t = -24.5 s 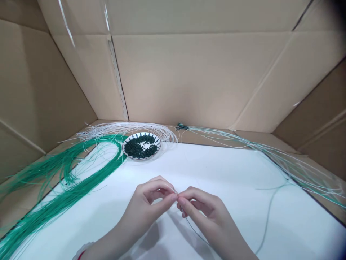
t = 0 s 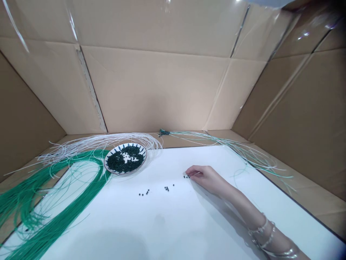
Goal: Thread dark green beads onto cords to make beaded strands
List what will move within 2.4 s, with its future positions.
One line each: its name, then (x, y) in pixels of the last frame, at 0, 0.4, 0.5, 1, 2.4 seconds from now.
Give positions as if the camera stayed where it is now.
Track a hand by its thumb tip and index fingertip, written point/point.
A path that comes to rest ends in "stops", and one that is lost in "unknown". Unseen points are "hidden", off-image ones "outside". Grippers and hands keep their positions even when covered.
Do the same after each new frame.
small dark green bead: (187, 176) (197, 197) (201, 205) outside hidden
right hand: (186, 175)/(186, 176) (196, 194)/(195, 200) (204, 238)/(201, 242) unknown

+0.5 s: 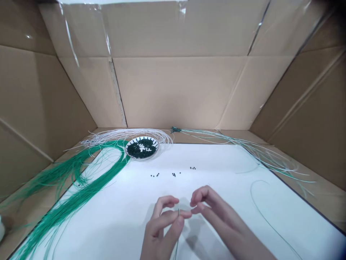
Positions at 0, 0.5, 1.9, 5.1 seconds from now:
thin green and white cord pair: (177, 242) outside outside outside
small dark green bead: (200, 185) (224, 251) hidden hidden
left hand: (182, 213)/(189, 220) (234, 259)/(241, 254) (224, 241)/(221, 249) (221, 217)/(215, 223)
right hand: (196, 199)/(195, 205) outside (250, 221)/(226, 227) unknown

